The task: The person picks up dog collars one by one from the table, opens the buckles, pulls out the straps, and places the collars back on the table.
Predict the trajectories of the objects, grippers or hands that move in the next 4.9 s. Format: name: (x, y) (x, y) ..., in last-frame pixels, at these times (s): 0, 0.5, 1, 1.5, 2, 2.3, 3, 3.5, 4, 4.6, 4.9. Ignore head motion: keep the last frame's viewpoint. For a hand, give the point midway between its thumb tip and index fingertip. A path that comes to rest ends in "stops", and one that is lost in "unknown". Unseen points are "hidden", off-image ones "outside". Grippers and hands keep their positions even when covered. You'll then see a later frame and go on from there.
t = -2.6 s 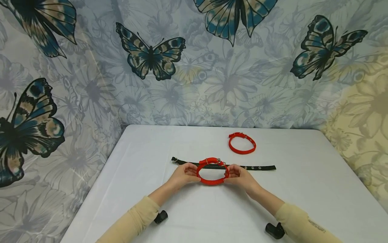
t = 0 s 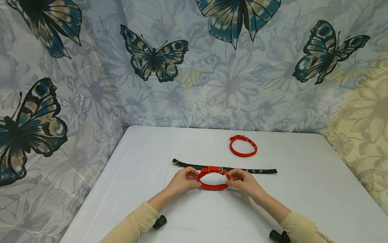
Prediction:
left hand: (206, 180) (207, 178) (206, 178) (208, 178) (209, 177) (209, 177) (213, 175) (214, 176) (214, 176) (219, 175) (219, 175)
right hand: (232, 180) (232, 180) (232, 177) (231, 177) (230, 176) (228, 176) stops

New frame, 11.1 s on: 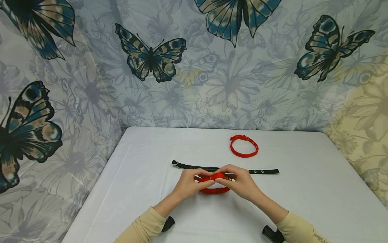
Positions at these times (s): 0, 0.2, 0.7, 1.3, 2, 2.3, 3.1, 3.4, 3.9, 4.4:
red dog collar: (215, 183) (215, 183) (214, 183) (214, 182) (212, 186) (211, 187) (209, 190) stops
right hand: (221, 178) (221, 178) (222, 176) (223, 172) (227, 164) (227, 163) (225, 165) stops

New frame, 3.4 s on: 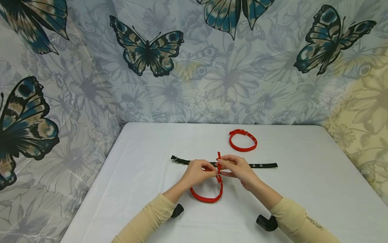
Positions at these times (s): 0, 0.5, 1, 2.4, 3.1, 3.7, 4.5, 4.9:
red dog collar: (207, 185) (207, 185) (208, 186) (213, 187) (216, 189) (215, 189) (217, 192) (219, 191)
left hand: (221, 173) (221, 174) (221, 173) (215, 169) (214, 175) stops
right hand: (224, 161) (223, 161) (223, 161) (224, 176) stops

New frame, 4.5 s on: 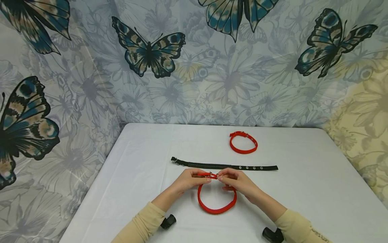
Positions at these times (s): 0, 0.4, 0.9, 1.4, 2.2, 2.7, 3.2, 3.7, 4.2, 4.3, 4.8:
red dog collar: (217, 194) (220, 193) (222, 194) (223, 194) (223, 192) (220, 190) (223, 187) (224, 184) (228, 186) stops
left hand: (215, 180) (214, 179) (215, 181) (214, 181) (211, 178) (201, 170) (195, 169) (188, 175) (186, 178) (184, 178) (181, 178)
right hand: (223, 178) (224, 176) (223, 177) (225, 175) (228, 172) (239, 169) (255, 167) (264, 171) (274, 178) (275, 179) (277, 186)

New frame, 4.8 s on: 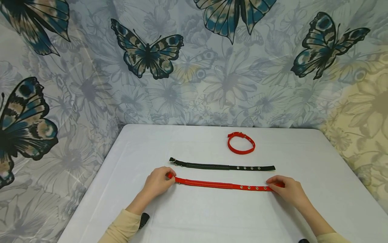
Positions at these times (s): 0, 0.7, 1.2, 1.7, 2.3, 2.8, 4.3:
red dog collar: (241, 143) (241, 143) (241, 143) (241, 143) (241, 143) (241, 143) (232, 143)
left hand: (179, 179) (180, 180) (181, 183) (191, 185) (230, 163) (235, 146) (226, 145)
right hand: (274, 186) (277, 189) (277, 189) (271, 184) (259, 158) (265, 148) (252, 144)

